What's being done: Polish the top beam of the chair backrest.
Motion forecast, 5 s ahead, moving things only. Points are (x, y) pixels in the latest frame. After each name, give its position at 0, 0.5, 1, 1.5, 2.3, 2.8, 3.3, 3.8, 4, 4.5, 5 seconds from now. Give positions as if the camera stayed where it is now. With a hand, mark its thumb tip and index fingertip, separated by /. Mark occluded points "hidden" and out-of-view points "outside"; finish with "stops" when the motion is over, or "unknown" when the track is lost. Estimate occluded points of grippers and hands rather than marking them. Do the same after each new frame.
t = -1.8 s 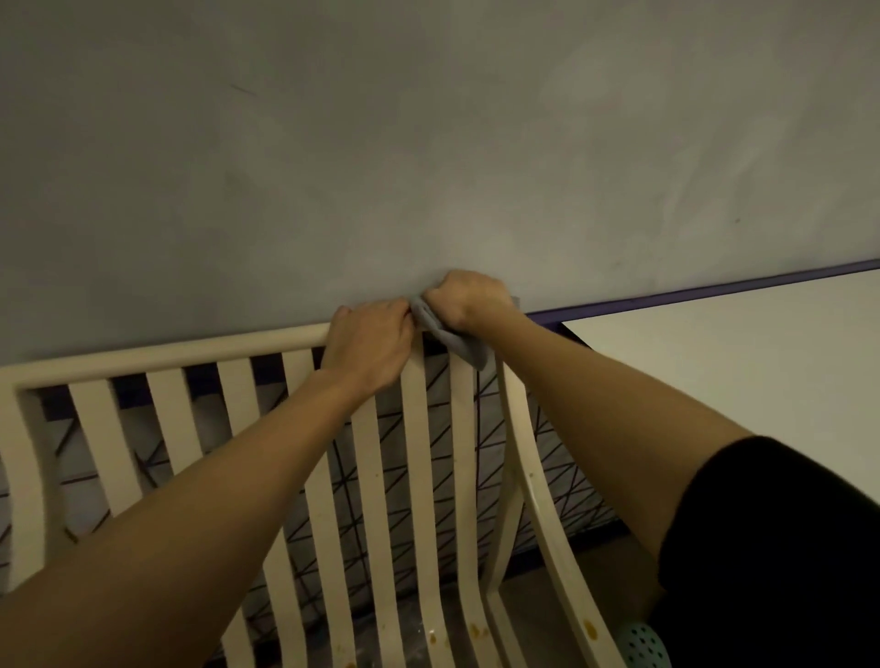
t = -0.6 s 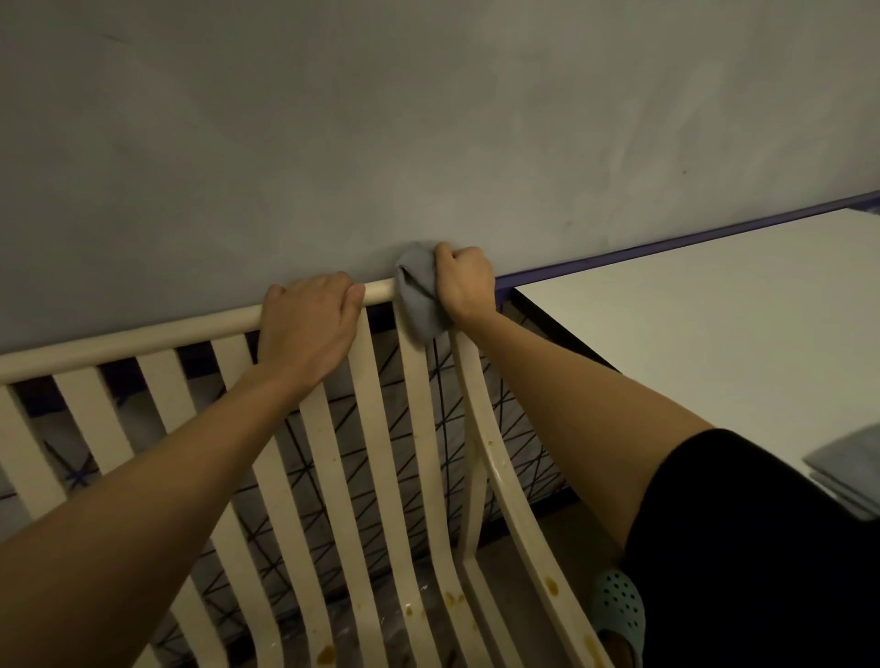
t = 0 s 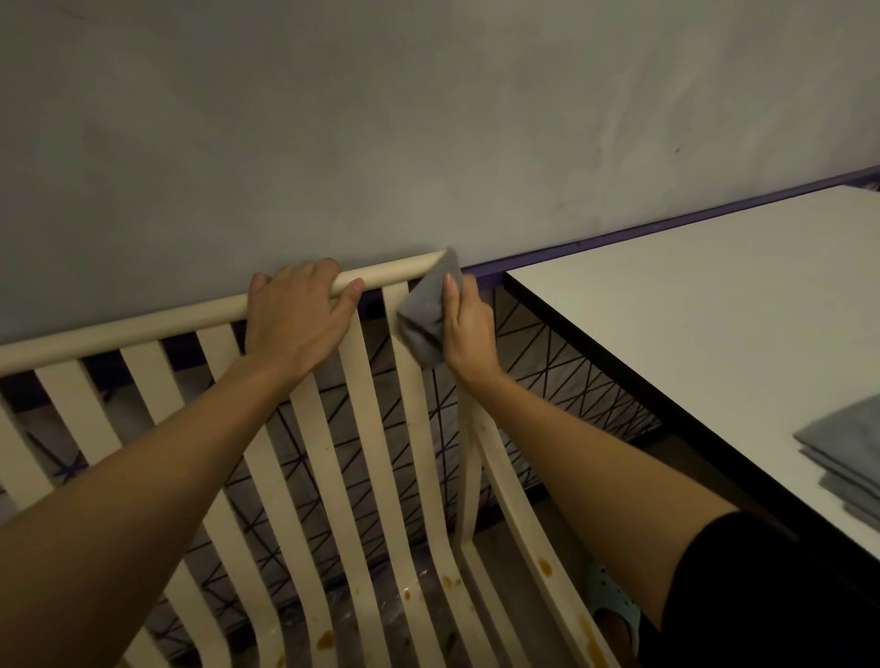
gray cleaning cloth: (429, 310) (430, 315) (429, 310) (440, 361) (459, 397) (449, 325) (447, 342) (455, 382) (459, 392) (468, 414) (474, 430)
left hand: (354, 275)/(336, 288) (356, 274)/(337, 289) (353, 273)/(335, 290) (351, 270)/(335, 288) (352, 274)/(333, 292) (357, 272)/(337, 292) (353, 273)/(338, 288) (354, 282)/(334, 277) (358, 299)/(334, 264) stops
right hand: (446, 277)/(445, 300) (449, 276)/(444, 294) (432, 277)/(433, 289) (441, 330)/(450, 344) (453, 389)/(474, 389) (429, 291)/(458, 314) (431, 322)/(464, 314) (448, 367)/(478, 361) (452, 380)/(482, 369) (462, 400)/(484, 397) (462, 416)/(486, 406)

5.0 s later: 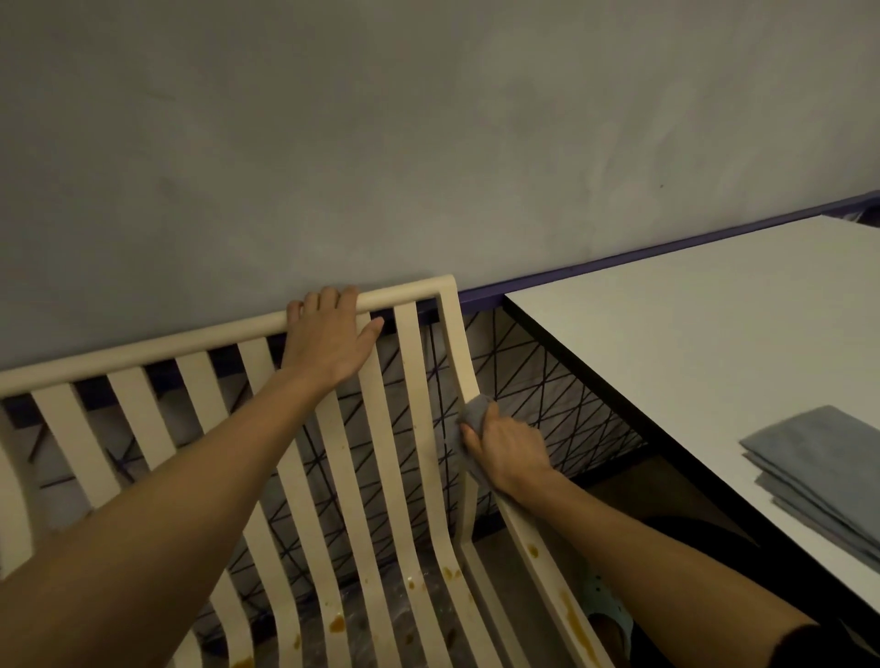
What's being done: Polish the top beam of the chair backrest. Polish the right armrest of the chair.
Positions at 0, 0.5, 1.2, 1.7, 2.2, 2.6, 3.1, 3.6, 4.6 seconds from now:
gray cleaning cloth: (473, 434) (443, 314) (471, 426) (482, 464) (501, 503) (510, 528) (528, 566) (543, 600) outside
left hand: (377, 315)/(353, 291) (367, 308)/(353, 290) (376, 322)/(356, 284) (447, 436)/(449, 411) (530, 620)/(557, 611) (521, 636)/(564, 635) (521, 657)/(574, 662) outside outside
right hand: (463, 421)/(484, 412) (435, 294)/(454, 290) (461, 414)/(486, 404) (478, 456)/(500, 449) (497, 493)/(515, 483) (504, 512)/(525, 504) (520, 549)/(538, 538) (538, 579)/(558, 564) (575, 650)/(596, 626)

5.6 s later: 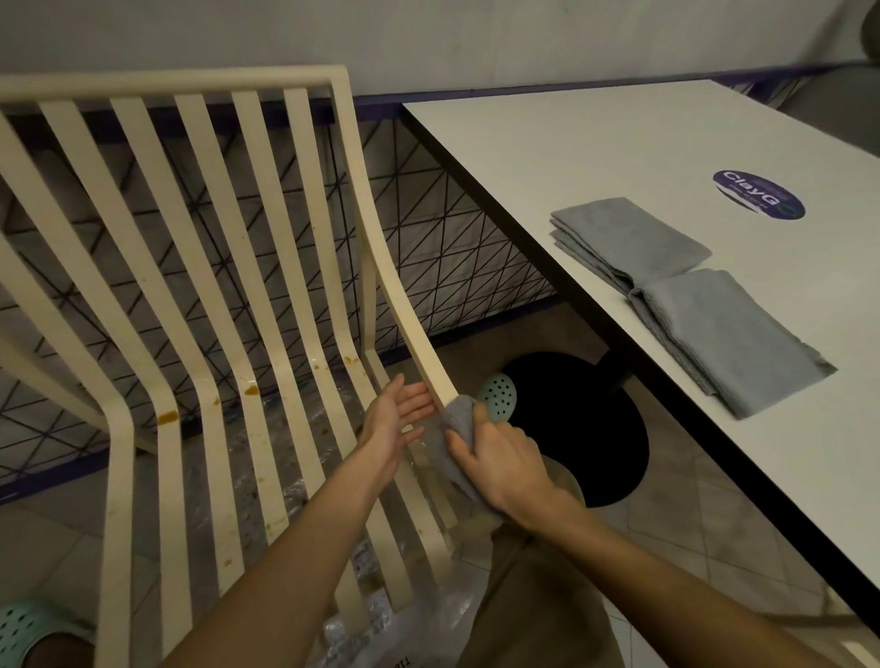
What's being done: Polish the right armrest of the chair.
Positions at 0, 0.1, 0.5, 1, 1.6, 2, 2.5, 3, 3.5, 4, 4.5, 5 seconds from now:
gray cleaning cloth: (457, 441) (455, 440) (450, 432) (428, 386) (392, 316) (405, 342) (435, 410) (442, 422) (424, 383) (406, 345) (403, 344) (425, 385)
left hand: (402, 377)/(432, 388) (401, 378)/(432, 391) (397, 376)/(432, 393) (395, 373)/(418, 378) (409, 395)/(436, 400) (410, 407)/(440, 413) (413, 429)/(447, 442) (426, 430)/(441, 435) (421, 403)/(427, 402) (468, 417)/(451, 405) (469, 417)/(452, 407) (469, 450)/(468, 436)
right hand: (447, 421)/(468, 399) (448, 421)/(468, 405) (441, 404)/(462, 414) (415, 359)/(438, 375) (386, 294)/(403, 312) (401, 322)/(416, 331) (430, 386)/(450, 384) (435, 394)/(455, 402) (415, 357)/(435, 367) (397, 324)/(417, 339) (397, 319)/(415, 333) (416, 365)/(435, 373)

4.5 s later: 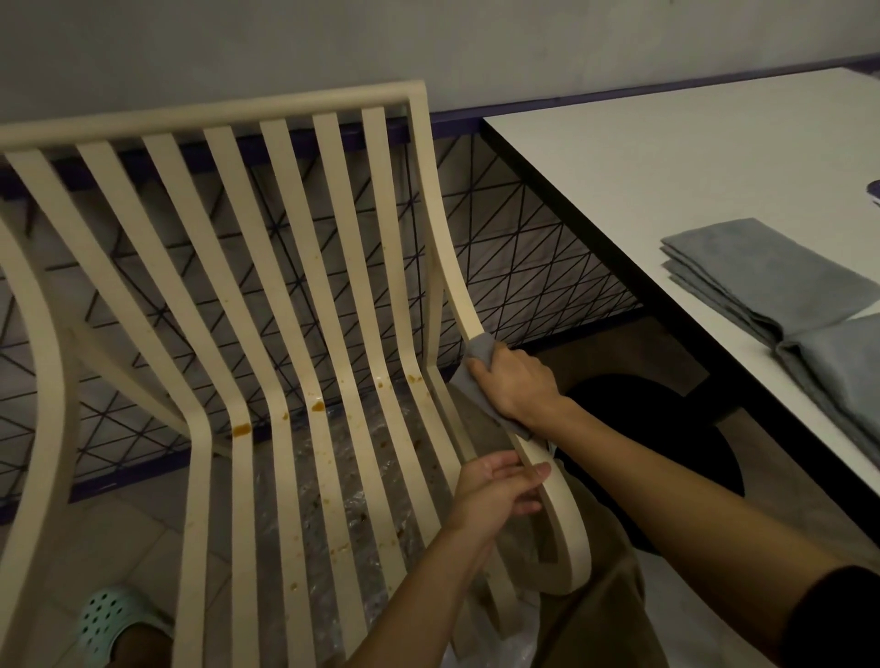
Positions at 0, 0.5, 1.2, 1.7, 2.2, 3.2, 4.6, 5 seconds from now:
gray cleaning cloth: (477, 376) (502, 425) (527, 476) (482, 385) (448, 307) (481, 383) (512, 420) (358, 535)
left hand: (555, 471)/(535, 457) (554, 509)/(551, 490) (484, 466)/(499, 458) (520, 466)/(525, 456) (535, 426)/(520, 432) (515, 447)/(516, 455) (454, 507)/(470, 503) (318, 572)/(320, 557)
right hand: (473, 350)/(490, 364) (494, 404)/(512, 411) (512, 450)/(535, 454) (473, 359)/(492, 375) (439, 281)/(460, 297) (475, 365)/(497, 356) (508, 407)/(513, 405) (350, 494)/(330, 507)

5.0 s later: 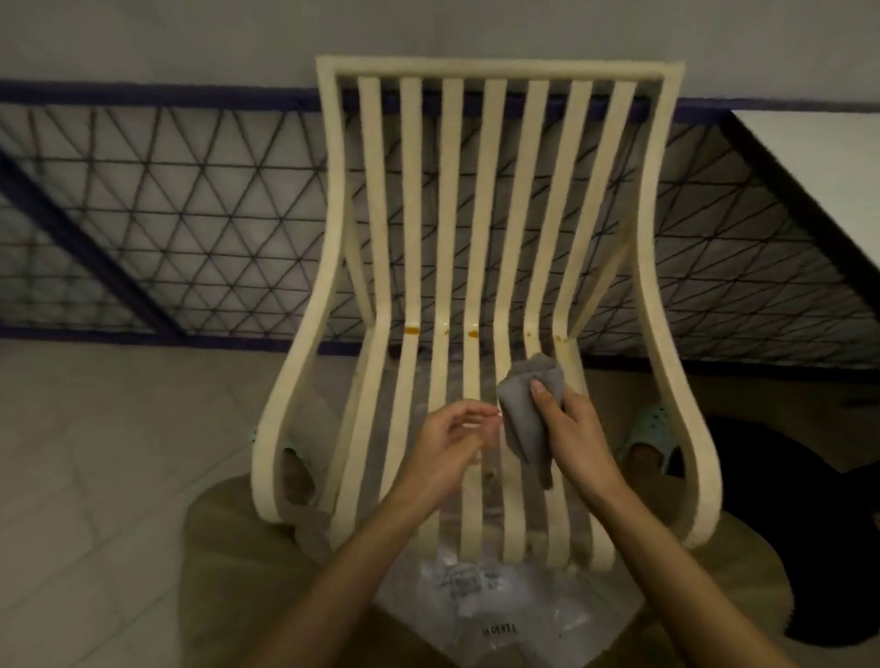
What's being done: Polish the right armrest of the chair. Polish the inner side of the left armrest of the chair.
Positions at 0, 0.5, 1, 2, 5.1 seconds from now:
gray cleaning cloth: (531, 409) (239, 367) (261, 444) (298, 309) (361, 363)
left hand: (498, 421)/(501, 411) (156, 415)/(193, 408) (179, 419)/(210, 415) (244, 345)/(255, 330) (359, 359)/(362, 364)
right hand: (535, 377)/(514, 383) (248, 380)/(245, 379) (237, 515)/(235, 505) (282, 311)/(287, 323) (399, 346)/(400, 359)

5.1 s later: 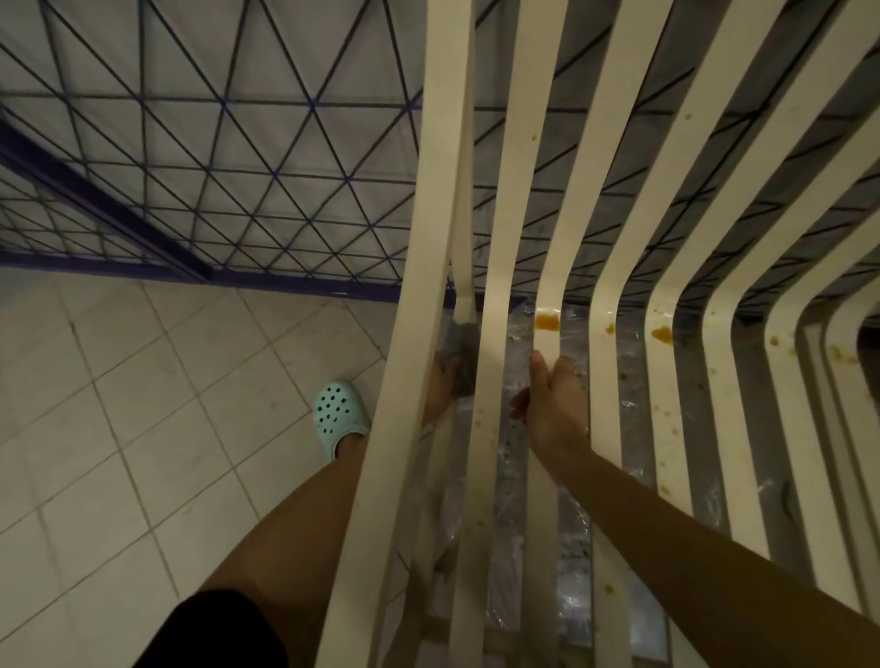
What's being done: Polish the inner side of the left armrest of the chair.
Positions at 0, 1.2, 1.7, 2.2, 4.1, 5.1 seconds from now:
gray cleaning cloth: (462, 358) hidden hidden (436, 508) (462, 358) (434, 549)

